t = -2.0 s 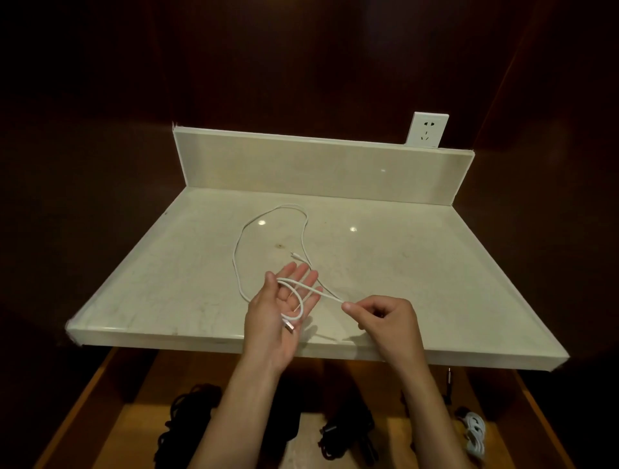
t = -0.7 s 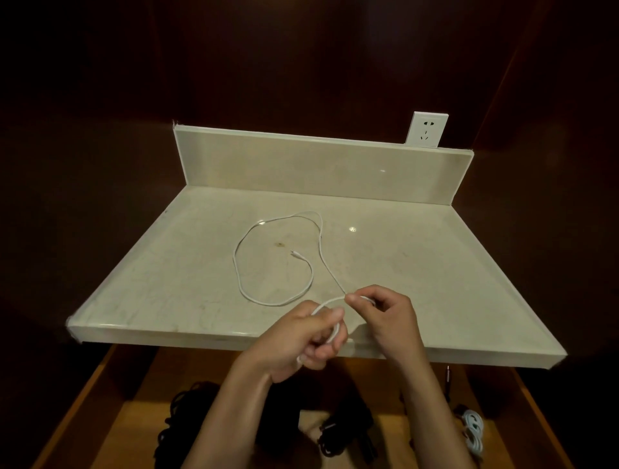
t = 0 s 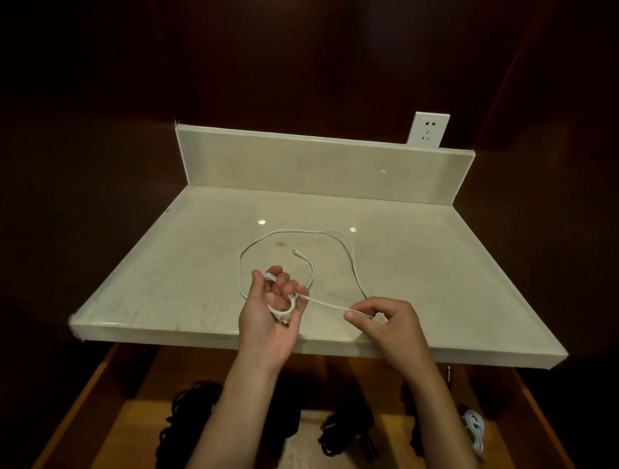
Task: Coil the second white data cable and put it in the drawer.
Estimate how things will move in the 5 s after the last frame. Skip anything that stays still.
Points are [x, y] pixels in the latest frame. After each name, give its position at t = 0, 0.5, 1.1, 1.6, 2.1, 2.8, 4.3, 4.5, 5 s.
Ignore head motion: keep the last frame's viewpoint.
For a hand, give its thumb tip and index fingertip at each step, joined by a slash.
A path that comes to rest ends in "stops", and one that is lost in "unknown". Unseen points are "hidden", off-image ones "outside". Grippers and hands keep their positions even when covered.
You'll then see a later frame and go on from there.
white data cable: [291, 296] [308, 292] [333, 321] [310, 301] [289, 302] [328, 332] [302, 314] [322, 321] [333, 355]
left hand: [256, 270]/[279, 270] [287, 268]/[306, 297] [362, 321]/[350, 363] [298, 276]/[325, 289] [261, 264]/[286, 274] [325, 283]/[355, 357] [285, 267]/[312, 297] [310, 276]/[330, 327] [353, 302]/[359, 389]
right hand: [345, 314]/[347, 317] [335, 325]/[322, 330] [342, 311]/[345, 310] [352, 307]/[354, 317] [347, 327]/[353, 327] [341, 316]/[339, 312] [349, 332]/[333, 335] [337, 333]/[321, 342] [351, 313]/[347, 311]

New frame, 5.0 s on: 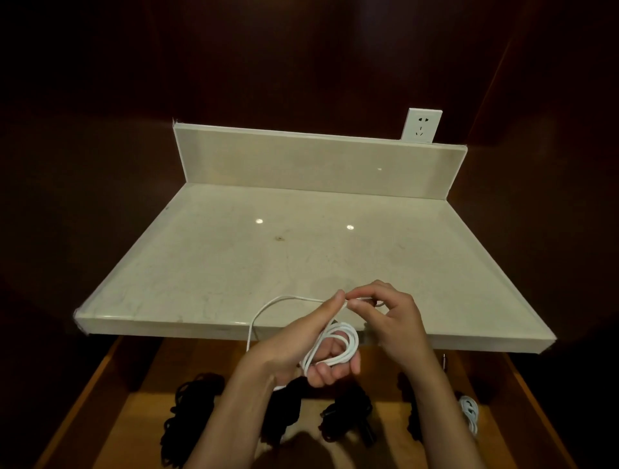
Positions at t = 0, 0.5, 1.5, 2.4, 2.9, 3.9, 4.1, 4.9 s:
white data cable: [332, 338] [313, 307] [329, 326] [329, 340] [296, 294] [322, 326] [320, 326] [349, 306]
left hand: [349, 287]/[356, 370] [309, 274]/[331, 300] [308, 267]/[324, 304] [357, 314]/[348, 349] [273, 265]/[304, 265] [315, 276]/[348, 322] [315, 272]/[353, 321] [347, 290]/[342, 317]
right hand: [348, 299]/[344, 297] [348, 293]/[347, 295] [340, 318]/[332, 320] [349, 303]/[347, 299] [356, 300]/[354, 302] [321, 309]/[324, 293] [317, 307]/[314, 296] [350, 282]/[347, 280]

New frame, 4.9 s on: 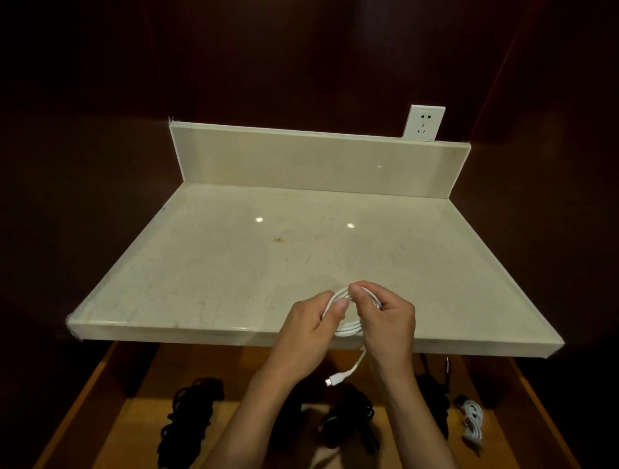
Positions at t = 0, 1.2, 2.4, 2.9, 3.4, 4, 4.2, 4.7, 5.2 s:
white data cable: [350, 312] [298, 305] [315, 295] [312, 294] [306, 299] [318, 312] [327, 322] [332, 319] [332, 312]
left hand: [348, 296]/[343, 324] [285, 282]/[275, 317] [295, 274]/[311, 310] [285, 277]/[296, 315] [292, 278]/[289, 313] [311, 289]/[299, 318] [325, 298]/[308, 328] [327, 301]/[322, 316] [326, 300]/[334, 307]
right hand: [351, 287]/[348, 285] [309, 319]/[305, 326] [334, 301]/[322, 305] [312, 286]/[302, 319] [308, 308]/[301, 340] [336, 301]/[334, 291] [336, 295]/[338, 284] [334, 299]/[324, 306] [336, 296]/[334, 289]

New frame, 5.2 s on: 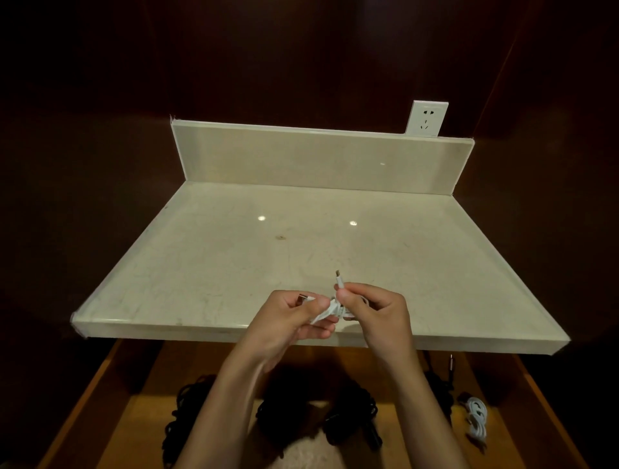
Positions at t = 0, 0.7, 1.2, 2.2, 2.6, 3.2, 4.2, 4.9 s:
white data cable: [334, 308] [329, 295] [331, 298] [325, 293] [321, 294] [322, 292] [325, 297] [322, 302]
left hand: [328, 297]/[336, 304] [322, 296]/[331, 291] [328, 303]/[332, 286] [325, 291]/[333, 278] [321, 293]/[328, 277] [318, 291]/[322, 276] [322, 297]/[326, 280] [317, 296]/[327, 283]
right hand: [338, 293]/[336, 286] [338, 294]/[336, 295] [333, 296]/[337, 305] [332, 287]/[332, 287] [330, 289]/[329, 289] [330, 289]/[327, 278] [331, 294]/[336, 293] [332, 294]/[327, 286]

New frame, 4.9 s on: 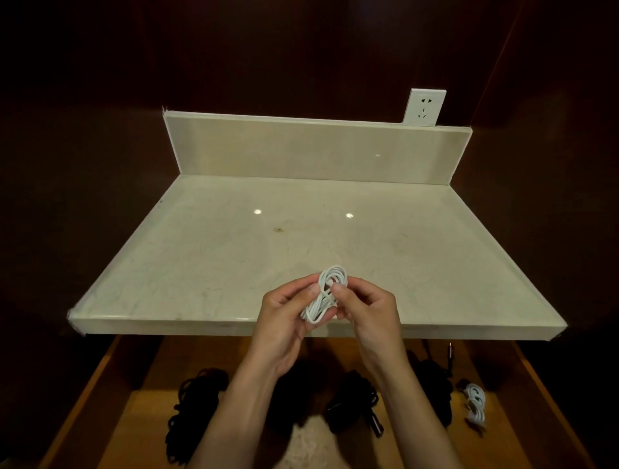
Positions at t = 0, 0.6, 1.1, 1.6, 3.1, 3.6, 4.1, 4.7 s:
white data cable: [325, 294] [329, 337] [391, 399] [433, 407] [400, 439] [400, 439] [400, 439] hidden
wooden drawer: [310, 396] [310, 396] [310, 396] [310, 396] [316, 397] [311, 372] [314, 358] [319, 352]
left hand: [319, 287]/[328, 275] [335, 322]/[353, 321] [383, 364]/[400, 395] [401, 362]/[404, 387] [309, 415]/[283, 371] [266, 401]/[261, 414] [273, 367]/[262, 367] [277, 311]/[272, 318]
right hand: [334, 286]/[328, 277] [355, 328]/[350, 326] [419, 373]/[399, 383] [413, 358]/[409, 370] [378, 377]/[407, 337] [390, 406]/[459, 419] [387, 361]/[431, 383] [377, 311]/[418, 344]

